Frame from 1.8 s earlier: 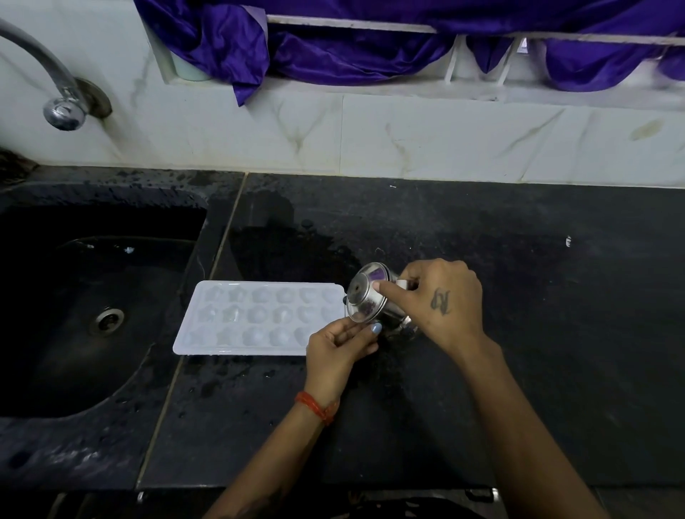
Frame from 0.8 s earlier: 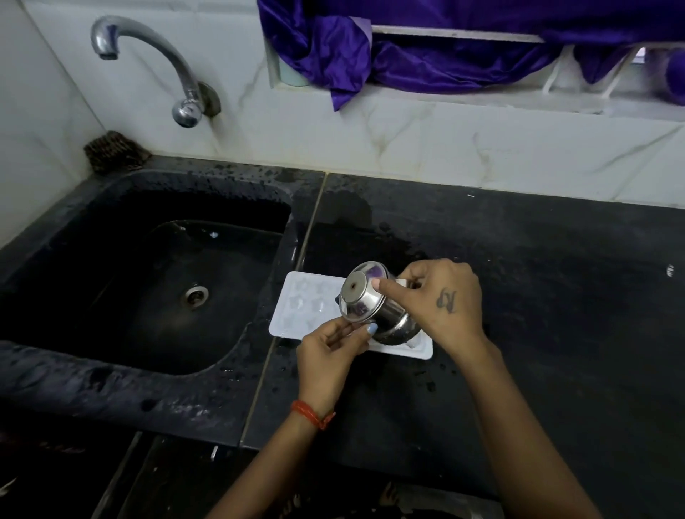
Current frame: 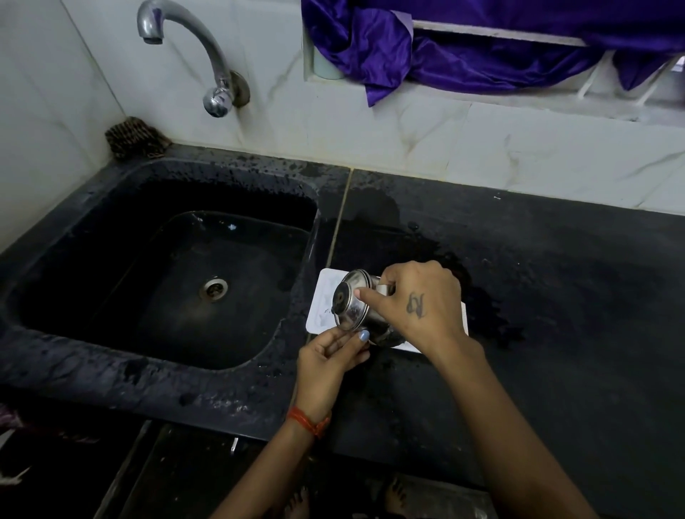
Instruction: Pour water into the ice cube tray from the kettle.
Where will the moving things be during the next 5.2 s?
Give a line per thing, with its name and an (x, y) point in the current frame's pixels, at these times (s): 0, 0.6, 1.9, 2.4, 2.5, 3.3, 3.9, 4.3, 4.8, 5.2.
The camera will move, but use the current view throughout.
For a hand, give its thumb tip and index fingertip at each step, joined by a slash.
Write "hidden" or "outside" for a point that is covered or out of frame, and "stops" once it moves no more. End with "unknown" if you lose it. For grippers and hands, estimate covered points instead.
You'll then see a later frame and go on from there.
small steel kettle: (367, 305) (386, 309) (423, 322) (428, 322) (429, 322) (454, 329) (453, 326) (472, 335) (482, 340) (484, 340)
left hand: (364, 336)/(363, 325) (381, 337)/(380, 326) (414, 352)/(413, 338) (422, 356)/(422, 343) (422, 355)/(422, 343) (443, 360)/(444, 347) (447, 361)/(446, 350) (460, 364)/(460, 351) (473, 373)/(474, 362) (473, 371)/(473, 361)
right hand: (354, 280)/(383, 296) (382, 286)/(407, 303) (425, 298)/(448, 323) (426, 299)/(448, 319) (425, 298)/(448, 319) (457, 305)/(477, 330) (454, 304)/(480, 331) (477, 310)/(500, 340) (483, 314)/(511, 346) (487, 314)/(513, 345)

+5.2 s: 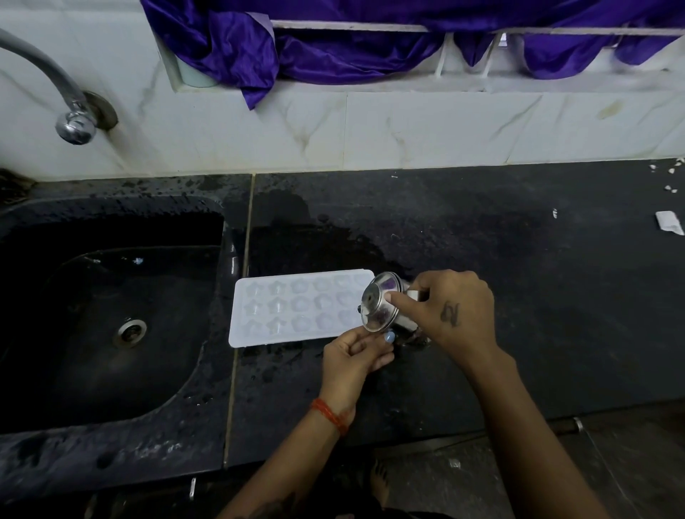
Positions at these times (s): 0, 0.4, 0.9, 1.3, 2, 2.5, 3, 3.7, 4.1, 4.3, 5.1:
small steel kettle: (392, 306) (404, 306) (414, 306) (415, 306) (416, 302) (375, 278) (299, 266) (245, 208) (254, 180) (260, 180) (269, 186)
left hand: (390, 337)/(389, 328) (396, 333)/(394, 320) (408, 337)/(410, 329) (409, 335)/(411, 328) (404, 327)/(399, 317) (370, 302)/(349, 286) (303, 285)/(274, 260) (247, 225)/(221, 194) (255, 195)/(229, 163) (262, 195)/(239, 167) (268, 204)/(239, 177)
right hand: (384, 283)/(414, 304) (405, 282)/(426, 300) (409, 284)/(436, 302) (409, 284)/(436, 301) (417, 275)/(436, 295) (380, 246)/(395, 265) (308, 234)/(322, 250) (262, 191)/(270, 198) (268, 169)/(276, 171) (274, 169)/(282, 172) (288, 174)/(302, 165)

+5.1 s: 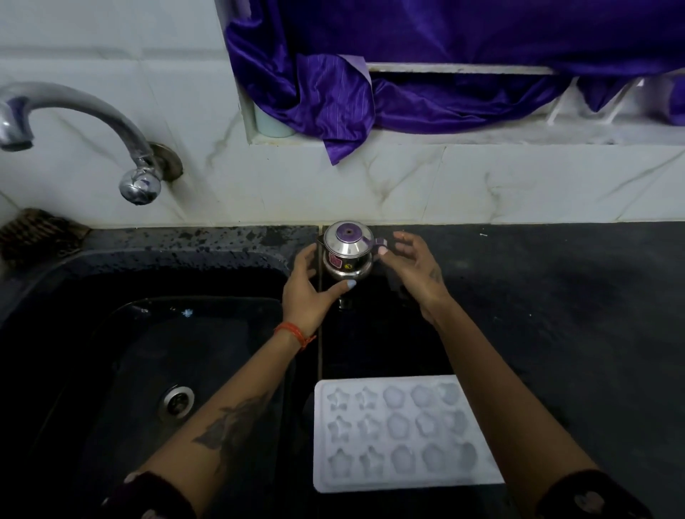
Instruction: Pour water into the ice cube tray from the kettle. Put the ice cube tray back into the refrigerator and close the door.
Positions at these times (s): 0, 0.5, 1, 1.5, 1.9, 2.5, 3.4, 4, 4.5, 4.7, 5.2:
white ice cube tray: (409, 431) (409, 431) (408, 431) (385, 435) (325, 470) outside hidden hidden hidden hidden hidden
left hand: (354, 283)/(318, 246) (342, 405)/(306, 349) (327, 450)/(323, 415) (299, 467)/(293, 431) outside outside unknown
right hand: (380, 248)/(393, 233) (454, 383)/(482, 345) (486, 441)/(492, 431) (469, 441)/(461, 409) (414, 432)/(401, 394) outside unknown

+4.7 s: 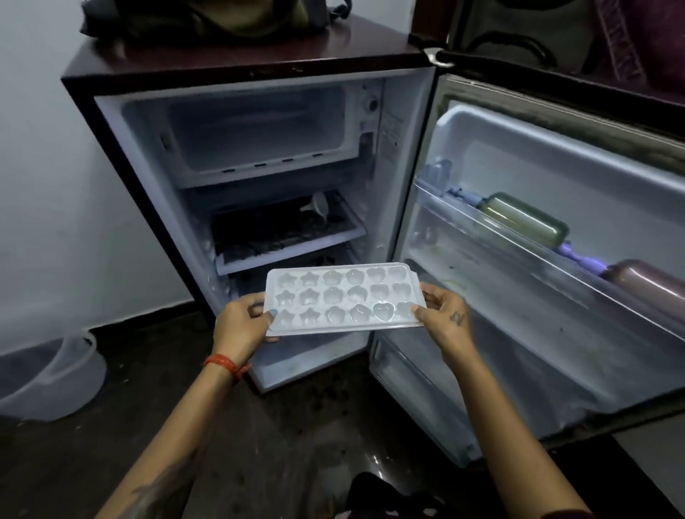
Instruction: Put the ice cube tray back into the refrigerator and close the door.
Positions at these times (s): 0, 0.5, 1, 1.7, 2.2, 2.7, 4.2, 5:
white ice cube tray: (345, 297) (306, 229) (278, 168) (265, 136) stops
left hand: (273, 311)/(272, 296) (245, 252)/(238, 240) (240, 196)/(215, 172) (228, 151)/(200, 138) (230, 151)/(203, 141) (260, 164)/(229, 149) (482, 384)/(431, 353) (666, 440)/(598, 386)
right hand: (410, 310)/(406, 286) (368, 231)/(362, 213) (333, 163)/(333, 155) (314, 126)/(316, 125) (310, 128)/(309, 136) (301, 144)/(308, 134) (518, 372)/(484, 325) outside/(664, 377)

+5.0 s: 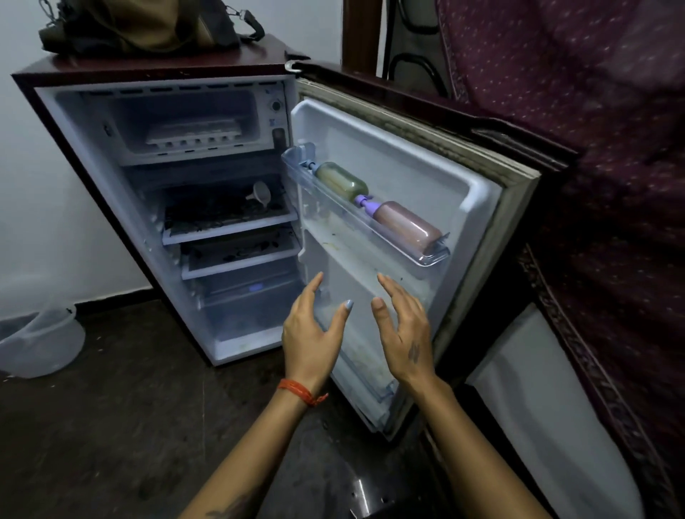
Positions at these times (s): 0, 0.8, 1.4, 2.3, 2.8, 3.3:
maroon refrigerator door: (391, 251) (432, 247) (382, 262) (210, 243) (183, 208) (189, 183)
left hand: (350, 302)/(321, 271) (474, 286)/(426, 245) (422, 310)/(341, 285) (187, 294)/(132, 266) (134, 240)/(52, 220) (98, 208)/(41, 183)
right hand: (374, 298)/(377, 272) (506, 259)/(520, 237) (420, 303)/(420, 277) (199, 288)/(216, 260) (139, 239)/(150, 214) (117, 215)/(131, 182)

